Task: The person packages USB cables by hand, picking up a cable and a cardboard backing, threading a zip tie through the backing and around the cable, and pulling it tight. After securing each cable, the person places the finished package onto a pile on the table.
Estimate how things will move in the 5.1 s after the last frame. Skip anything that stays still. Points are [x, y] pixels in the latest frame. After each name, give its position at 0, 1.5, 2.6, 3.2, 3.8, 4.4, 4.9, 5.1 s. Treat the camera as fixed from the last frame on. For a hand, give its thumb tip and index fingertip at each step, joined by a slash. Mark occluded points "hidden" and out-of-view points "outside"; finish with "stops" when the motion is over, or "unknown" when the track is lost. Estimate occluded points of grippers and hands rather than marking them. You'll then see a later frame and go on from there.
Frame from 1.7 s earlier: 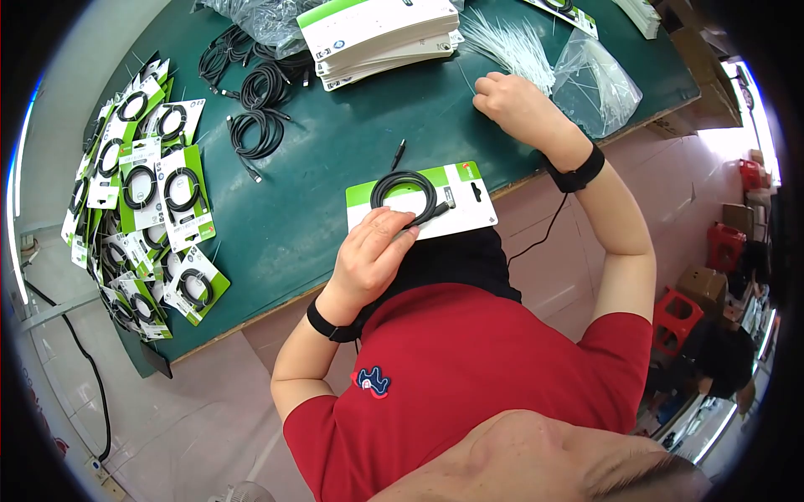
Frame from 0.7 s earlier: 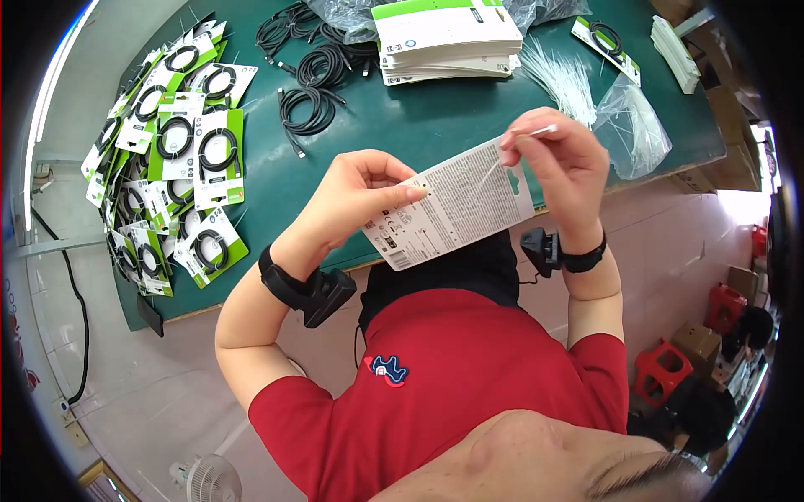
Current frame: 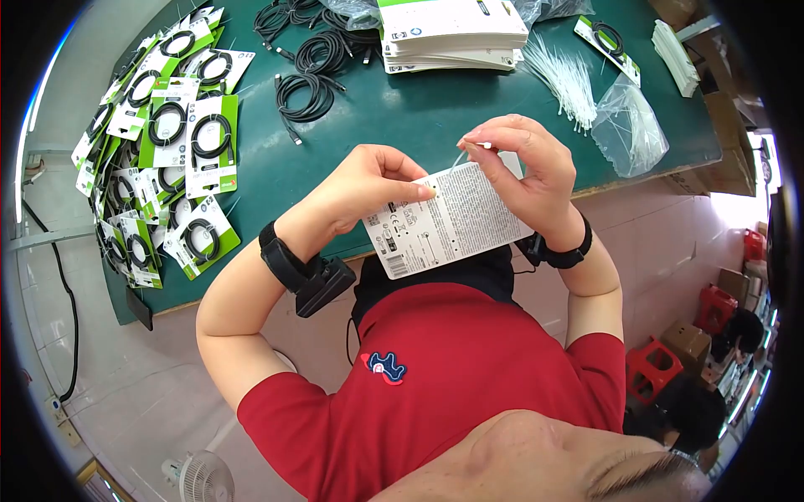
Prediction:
green and white backing card: [446, 216] [440, 241] [437, 235] [470, 275] [473, 282] [463, 259] stops
coiled black USB cable: hidden hidden hidden [436, 244] [439, 248] [433, 231] [435, 227] [432, 217]
white zip tie: [462, 153] [433, 206] [441, 217] [457, 258] [469, 240] [479, 224] [454, 233] [447, 246]
left hand: [431, 195]/[427, 187] [438, 214]/[427, 204] [433, 218]/[420, 205] [425, 290]/[437, 283] [434, 291]/[441, 284] [424, 269]/[432, 263] [426, 261]/[434, 255] [426, 261]/[433, 254]
right hand: [476, 150]/[471, 135] [446, 212]/[439, 203] [460, 215]/[450, 210] [465, 254]/[455, 249] [460, 251]/[467, 249] [480, 236]/[476, 231] [461, 225]/[452, 217] [465, 239]/[456, 231]

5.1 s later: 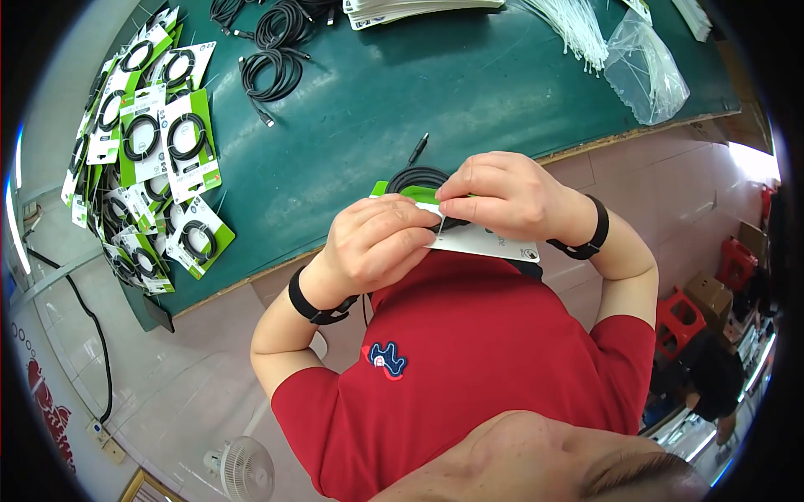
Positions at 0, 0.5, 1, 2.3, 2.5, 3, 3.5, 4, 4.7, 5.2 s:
green and white backing card: [465, 236] [463, 237] [462, 227] [420, 171] [436, 151] [447, 156] [455, 164] [463, 184] [453, 194] [453, 193]
coiled black USB cable: [422, 188] [422, 183] [421, 173] [419, 149] [398, 130] [397, 139] [411, 144] [435, 174] [439, 189] [440, 184]
white zip tie: [442, 222] [441, 226] [446, 218] [429, 161] [424, 178] [419, 162] [433, 184] [456, 212] [473, 210] [464, 210]
left hand: [421, 239]/[426, 232] [422, 236]/[425, 230] [425, 223]/[425, 219] [414, 170]/[405, 164] [408, 166]/[397, 163] [407, 178]/[403, 175] [414, 191]/[410, 185] [441, 228]/[445, 220] [446, 229]/[452, 218] [445, 222]/[453, 211]
right hand: [462, 211]/[450, 204] [466, 223]/[450, 213] [468, 214]/[455, 206] [464, 199]/[443, 202] [456, 221]/[440, 219] [437, 200]/[424, 183] [453, 218]/[438, 211] [506, 244]/[494, 238] [483, 211]/[489, 202] [487, 223]/[492, 222]

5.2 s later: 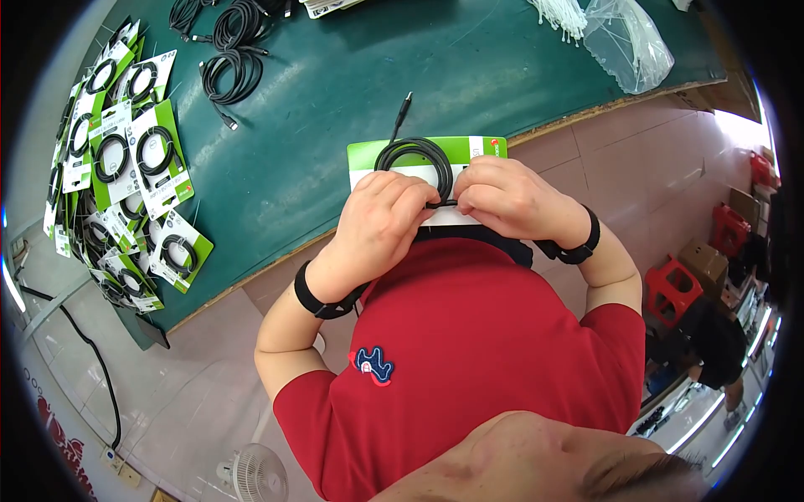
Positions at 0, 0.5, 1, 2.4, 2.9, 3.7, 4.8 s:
green and white backing card: [430, 179] [427, 176] [421, 177] [416, 178] [411, 177] [412, 179] [396, 149]
coiled black USB cable: [415, 171] [412, 164] [412, 166] [415, 169] [413, 175] [413, 173] [389, 155]
white zip tie: [444, 197] [434, 199] [424, 200] [423, 202] [422, 202] [424, 203] [409, 173]
left hand: [424, 211]/[431, 199] [423, 211]/[427, 200] [418, 208]/[412, 195] [393, 167]/[390, 150] [388, 161]/[392, 144] [388, 159]/[389, 135] [356, 153]/[365, 125]
right hand: [469, 209]/[474, 207] [455, 206]/[448, 195] [452, 202]/[443, 190] [424, 156]/[419, 134] [428, 153]/[424, 141] [427, 155]/[415, 139] [407, 128]/[394, 118]

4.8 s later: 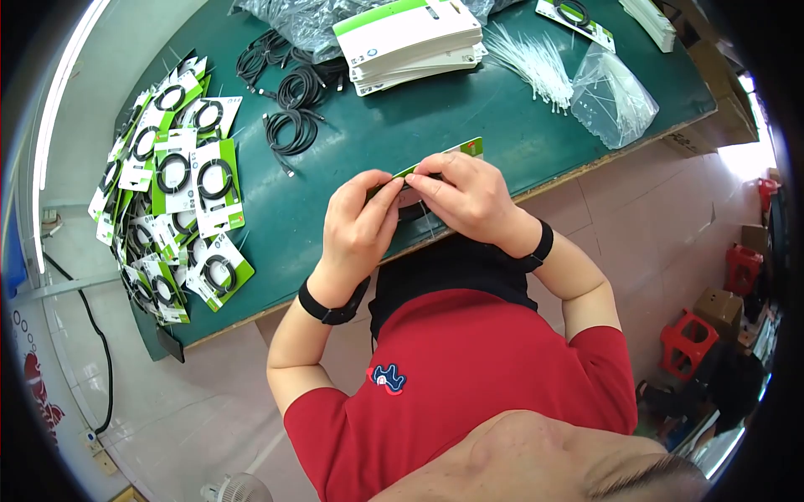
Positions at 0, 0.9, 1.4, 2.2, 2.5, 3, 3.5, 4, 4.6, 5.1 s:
green and white backing card: [417, 201] [441, 185] [440, 185] [433, 185] [428, 191] [432, 200] [433, 201] [434, 200] [438, 200] [445, 205]
coiled black USB cable: [412, 205] [422, 196] [421, 194] [419, 195] [418, 201] [422, 207] [425, 210] stops
white zip tie: hidden hidden [529, 89] [533, 70] [503, 83] [441, 146] [424, 154] [423, 159] [422, 160] [419, 219]
left hand: [389, 202]/[397, 181] [389, 204]/[400, 185] [389, 205]/[399, 187] [390, 209]/[402, 191] [388, 215]/[401, 195] [392, 223]/[407, 208] [391, 224]/[408, 210] [394, 224]/[409, 211] stops
right hand: [426, 187]/[417, 178] [544, 91]/[542, 93] [536, 87]/[535, 86] [521, 68]/[522, 61] [521, 80]/[517, 73] [450, 100]/[452, 99] [419, 116]/[425, 119] [415, 125]/[424, 129] [414, 126]/[423, 129] [407, 174]/[417, 178]

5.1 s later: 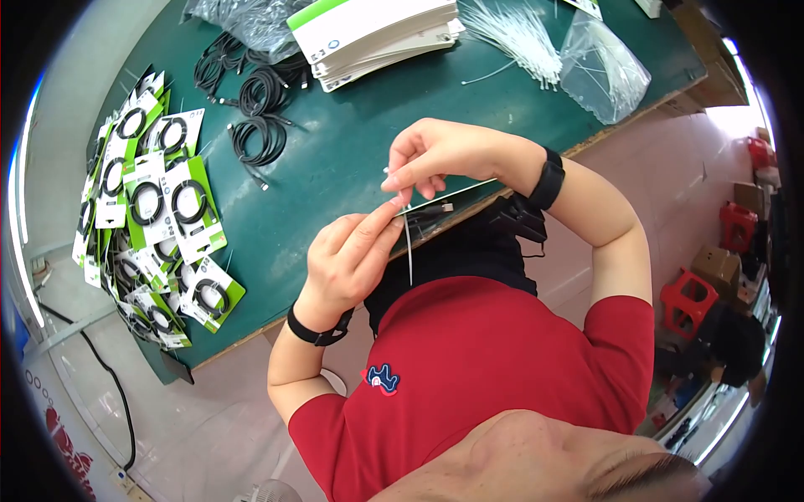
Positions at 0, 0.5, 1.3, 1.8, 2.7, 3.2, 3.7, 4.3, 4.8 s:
green and white backing card: [433, 211] [432, 209] [406, 200] [410, 228] [422, 249] [429, 270] stops
coiled black USB cable: [418, 221] [420, 214] [396, 204] [406, 229] [421, 244] [427, 265] stops
white zip tie: hidden hidden hidden [424, 254] [447, 263] [453, 283] stops
white zip tie: [407, 228] [408, 215] [400, 223] [412, 209] [404, 213] [411, 235] [411, 240] [410, 246] [413, 238]
left hand: [385, 232]/[393, 219] [383, 226]/[395, 213] [372, 210]/[377, 196] [384, 222]/[385, 204] [401, 232]/[400, 218] [408, 254]/[407, 240] stops
right hand: [387, 182]/[400, 182] [394, 192]/[400, 194] [427, 251]/[419, 247] [427, 230]/[425, 223] [417, 217]/[415, 213] [425, 240]/[426, 238] unknown

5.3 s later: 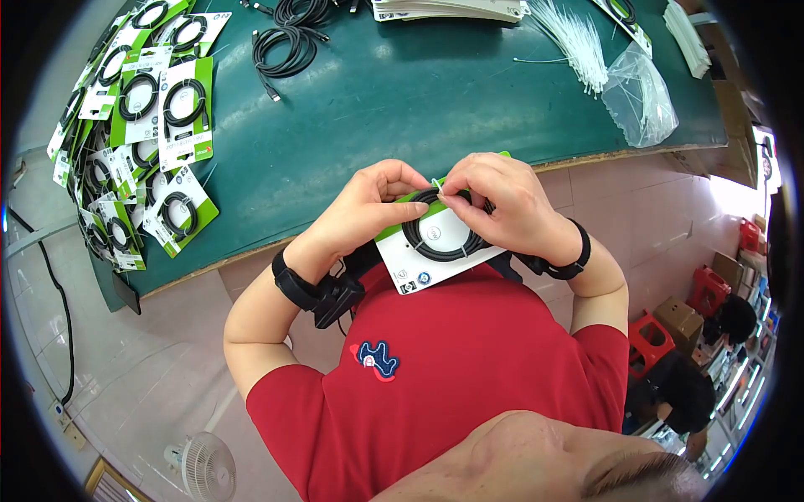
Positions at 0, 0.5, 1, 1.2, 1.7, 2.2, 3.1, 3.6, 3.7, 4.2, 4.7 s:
green and white backing card: [442, 230] [443, 228] [445, 228] [445, 228] [457, 170] [477, 152] [409, 96] [426, 129] [425, 128] stops
coiled black USB cable: [441, 226] [441, 224] [442, 224] [443, 224] [431, 179] [441, 164] [404, 106] [429, 137] stops
white zip tie: [464, 252] [463, 251] [465, 251] [464, 251] [456, 215] [472, 201] [443, 101] [462, 108] [466, 109] [483, 115] hidden
white zip tie: [437, 187] [436, 191] [436, 191] [433, 191] [397, 144] [416, 129] [371, 102] [400, 135] [401, 132] hidden hidden
left hand: [425, 207]/[427, 190] [425, 206]/[426, 188] [428, 207]/[429, 186] [426, 208]/[428, 188] [402, 172]/[399, 143] [408, 158]/[406, 126] [385, 126]/[371, 97] [399, 164]/[390, 120] [404, 173]/[411, 139] [418, 171]/[414, 154] [423, 174]/[413, 155]
right hand: [451, 199]/[455, 194] [453, 204]/[457, 198] [455, 205]/[459, 200] [454, 205]/[455, 199] [530, 120]/[522, 92] [456, 165]/[449, 110] [484, 114]/[479, 83] [456, 174]/[446, 157] [455, 173]/[447, 157] [464, 161]/[452, 152] [464, 160]/[454, 153]

